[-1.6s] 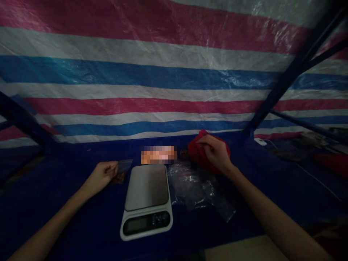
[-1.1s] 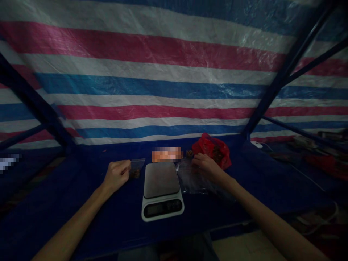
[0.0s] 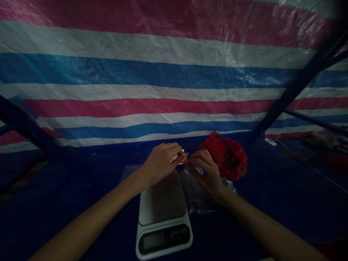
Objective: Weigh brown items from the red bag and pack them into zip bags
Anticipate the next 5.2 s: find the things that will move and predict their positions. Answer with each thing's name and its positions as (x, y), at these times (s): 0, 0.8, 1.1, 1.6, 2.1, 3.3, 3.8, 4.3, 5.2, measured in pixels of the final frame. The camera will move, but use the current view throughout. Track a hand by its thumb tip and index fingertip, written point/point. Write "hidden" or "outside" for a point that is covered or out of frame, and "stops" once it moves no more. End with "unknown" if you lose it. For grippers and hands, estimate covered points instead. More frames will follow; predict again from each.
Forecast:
small clear zip bag: (188, 173) (183, 178) (185, 183) hidden hidden (146, 181) (147, 186) (157, 194) (170, 192)
small clear plastic cup: (196, 157) (196, 157) (196, 157) (196, 157) (195, 155) (148, 171) (190, 141) (190, 159) (194, 154)
left hand: (186, 157)/(181, 159) (179, 167)/(192, 162) (179, 172)/(190, 167) (163, 166)/(164, 165) (154, 170)/(156, 168) (154, 175)/(155, 163) (154, 169)/(154, 164) (167, 176)/(160, 178) (165, 174)/(167, 178)
right hand: (186, 164)/(186, 163) (188, 174)/(181, 172) (185, 181)/(178, 178) (201, 150)/(195, 148) (194, 160)/(193, 153) (151, 174)/(139, 173) (186, 146)/(182, 136) (185, 161)/(184, 163) (177, 174)/(175, 178)

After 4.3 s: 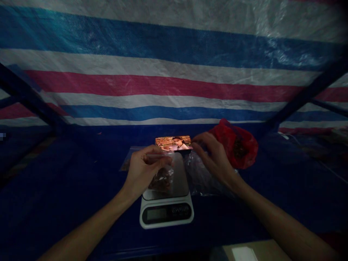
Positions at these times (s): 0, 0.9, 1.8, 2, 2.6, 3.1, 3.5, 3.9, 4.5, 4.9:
small clear zip bag: (162, 174) (175, 178) (181, 185) (184, 188) (184, 191) (184, 187) (183, 185) (180, 187) (140, 160) (137, 162)
left hand: (173, 157)/(165, 159) (171, 155)/(172, 160) (179, 165)/(177, 170) (180, 167)/(178, 174) (178, 168)/(176, 177) (181, 168)/(180, 175) (175, 160)/(173, 164) (178, 167)/(177, 174) (144, 142)/(140, 147) (122, 139)/(118, 140)
right hand: (192, 145)/(191, 147) (183, 156)/(181, 160) (181, 165)/(179, 173) (180, 166)/(182, 177) (176, 171)/(174, 176) (179, 166)/(181, 176) (185, 160)/(186, 167) (181, 167)/(184, 173) (235, 133)/(235, 138) (226, 142)/(224, 143)

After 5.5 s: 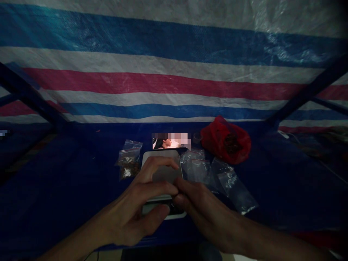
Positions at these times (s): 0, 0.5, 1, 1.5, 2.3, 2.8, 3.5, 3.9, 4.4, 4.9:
left hand: (170, 209)/(183, 197) (165, 215)/(192, 223) (144, 180)/(137, 188) (125, 144)/(111, 147) (128, 144)/(118, 146) (127, 141)/(124, 128) (126, 135)/(127, 136) (126, 134)/(128, 136) (129, 140)/(129, 140) (132, 142)/(133, 141)
right hand: (173, 195)/(171, 205) (172, 245)/(168, 249) (208, 176)/(217, 191) (220, 140)/(218, 139) (222, 139)/(217, 138) (224, 138)/(219, 136) (223, 139)/(218, 137) (224, 138)/(218, 137) (229, 133)/(222, 135) (231, 123)/(226, 122)

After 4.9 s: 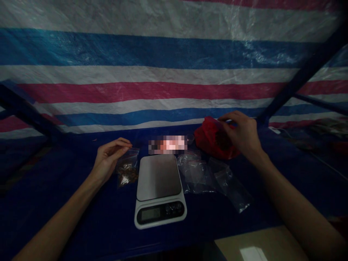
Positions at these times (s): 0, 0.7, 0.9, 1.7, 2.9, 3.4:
left hand: (129, 148)/(129, 147) (134, 152)/(138, 157) (132, 154)/(133, 163) (130, 156)/(127, 166) (126, 149)/(119, 152) (116, 152)/(103, 160)
right hand: (222, 122)/(217, 121) (190, 138)/(188, 137) (191, 137)/(188, 138) (188, 139)/(182, 134) (214, 138)/(211, 139) (215, 135)/(213, 138)

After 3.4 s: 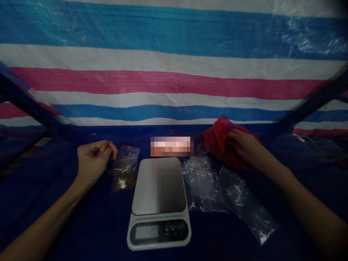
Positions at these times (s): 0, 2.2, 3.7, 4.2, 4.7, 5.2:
right hand: (228, 140)/(225, 143) (235, 135)/(228, 138) (227, 142)/(222, 137) (226, 141)/(222, 139) (225, 143)/(220, 140) (228, 143)/(222, 141)

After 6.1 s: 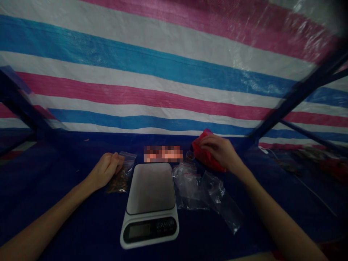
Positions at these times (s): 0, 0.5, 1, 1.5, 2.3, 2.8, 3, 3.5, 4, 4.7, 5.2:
right hand: (204, 144)/(201, 146) (192, 153)/(189, 153) (214, 154)/(209, 151) (215, 151)/(210, 153) (194, 148)/(189, 144) (191, 149)/(189, 151) (193, 147)/(192, 149) (192, 154)/(186, 152) (191, 155)/(187, 155) (204, 143)/(203, 145) (215, 156)/(212, 154)

